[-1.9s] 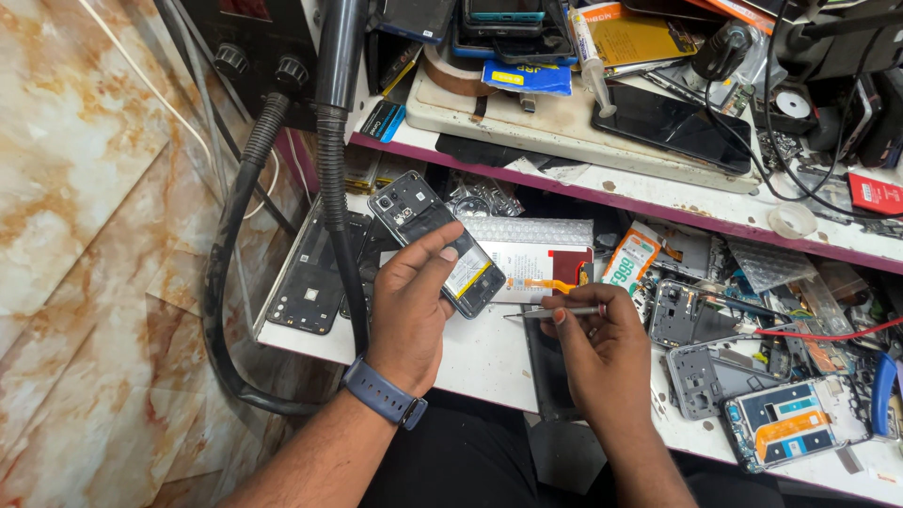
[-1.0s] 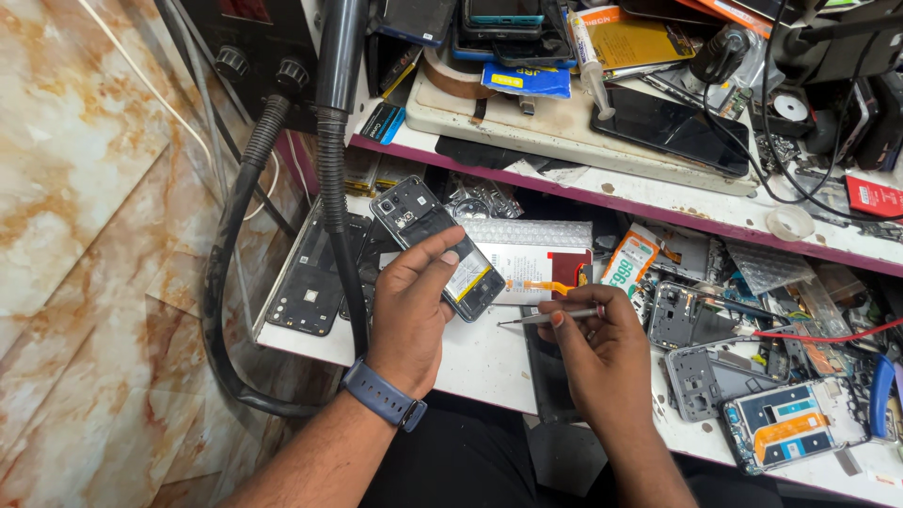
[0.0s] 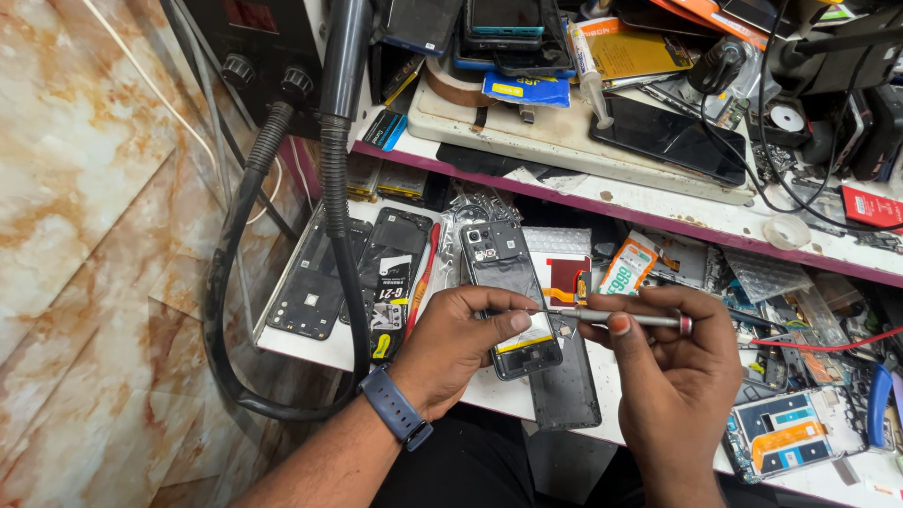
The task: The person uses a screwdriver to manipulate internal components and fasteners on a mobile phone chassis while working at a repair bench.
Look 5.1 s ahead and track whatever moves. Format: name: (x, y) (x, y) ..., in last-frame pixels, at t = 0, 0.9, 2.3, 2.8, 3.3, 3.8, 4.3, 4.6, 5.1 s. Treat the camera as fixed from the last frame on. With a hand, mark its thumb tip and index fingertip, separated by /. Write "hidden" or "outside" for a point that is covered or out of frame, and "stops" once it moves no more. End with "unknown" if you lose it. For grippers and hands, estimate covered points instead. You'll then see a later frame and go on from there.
black phone chassis with yellow-striped battery: (511, 299) (507, 296) (529, 324) (539, 342) (543, 358) (547, 378) (551, 380) (550, 381) (511, 297)
silver precision screwdriver with red cap: (615, 316) (614, 320) (640, 313) (638, 317) (621, 319) (635, 328) (629, 315) (629, 314) (635, 326)
left hand: (527, 318)/(537, 309) (527, 322)/(534, 314) (544, 357)/(545, 346) (551, 379)/(551, 369) (553, 396)/(555, 386) (552, 409)/(554, 402) (557, 411)/(558, 404) (557, 409)/(556, 400) (531, 325)/(531, 313)
right hand: (622, 313)/(648, 293) (620, 314)/(644, 293) (630, 321)/(683, 291) (627, 324)/(676, 294) (608, 328)/(652, 293) (613, 316)/(639, 313) (620, 316)/(644, 290) (613, 315)/(643, 289) (628, 322)/(698, 284)

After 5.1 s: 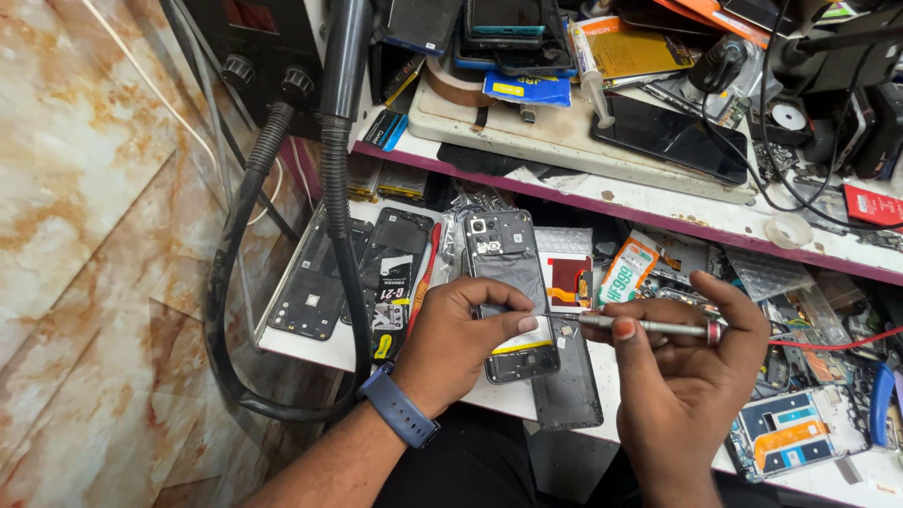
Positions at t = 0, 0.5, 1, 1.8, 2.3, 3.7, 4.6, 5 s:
black phone chassis with yellow-striped battery: (511, 296) (513, 295) (497, 277) (492, 277) (487, 272) (448, 261) (503, 285) (499, 282)
silver precision screwdriver with red cap: (635, 325) (620, 324) (632, 330) (600, 324) (599, 314) (600, 308) (609, 313) (608, 314)
left hand: (532, 324)/(531, 312) (535, 326)/(531, 317) (520, 293)/(524, 267) (507, 300)/(520, 261) (502, 295)/(511, 253) (472, 280)/(480, 250) (524, 313)/(529, 303) (522, 311)/(527, 301)
right hand: (628, 321)/(698, 282) (605, 321)/(655, 288) (613, 337)/(696, 284) (587, 319)/(615, 314) (585, 316)/(618, 291) (613, 311)/(625, 297) (620, 314)/(638, 298) (617, 312)/(634, 298)

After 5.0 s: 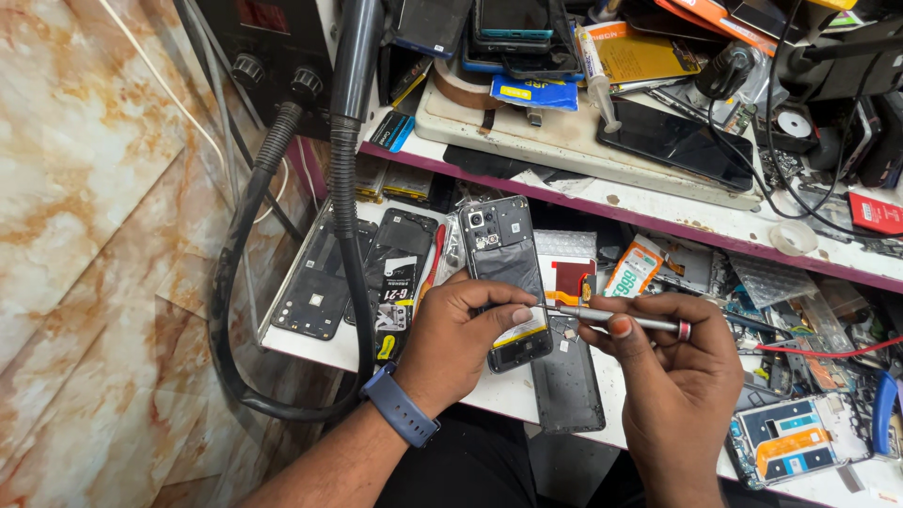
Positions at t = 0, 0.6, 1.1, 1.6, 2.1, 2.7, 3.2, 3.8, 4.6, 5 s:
black phone chassis with yellow-striped battery: (505, 284) (508, 285) (513, 291) (485, 270) (489, 271) (488, 276) (487, 276) (517, 293) (519, 293) (540, 331)
silver precision screwdriver with red cap: (615, 317) (609, 321) (606, 324) (615, 337) (598, 337) (595, 328) (596, 332) (629, 319) (613, 319) (652, 316)
left hand: (528, 313)/(533, 303) (529, 318)/(531, 308) (537, 330)/(537, 314) (504, 283)/(513, 279) (510, 286)/(517, 281) (513, 294)/(517, 292) (512, 293)/(517, 288) (537, 321)/(541, 311) (542, 324)/(544, 302) (549, 363)/(564, 339)
right hand: (624, 315)/(641, 301) (612, 321)/(634, 304) (608, 323)/(629, 300) (613, 339)/(655, 302) (585, 333)/(615, 306) (580, 333)/(600, 311) (573, 329)/(602, 314) (631, 309)/(657, 297) (605, 324)/(641, 292) (637, 319)/(684, 298)

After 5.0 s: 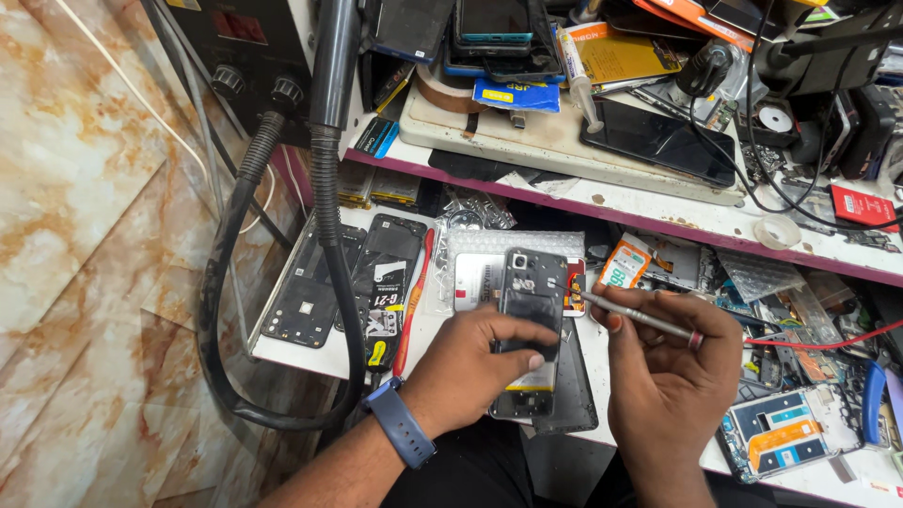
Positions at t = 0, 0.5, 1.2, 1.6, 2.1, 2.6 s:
black phone chassis with yellow-striped battery: (528, 333) (537, 347) (540, 370) (543, 371) (497, 309) (447, 275)
silver precision screwdriver with red cap: (635, 315) (625, 313) (631, 315) (626, 314) (681, 286) (620, 366)
left hand: (537, 365)/(552, 340) (541, 378)/(558, 358) (546, 399)/(562, 386) (551, 401)/(562, 387) (511, 325)/(525, 301) (453, 277)/(460, 251)
right hand: (621, 318)/(664, 296) (612, 320)/(652, 295) (621, 307)/(648, 302) (614, 307)/(641, 294) (697, 297)/(690, 282) (626, 422)/(613, 378)

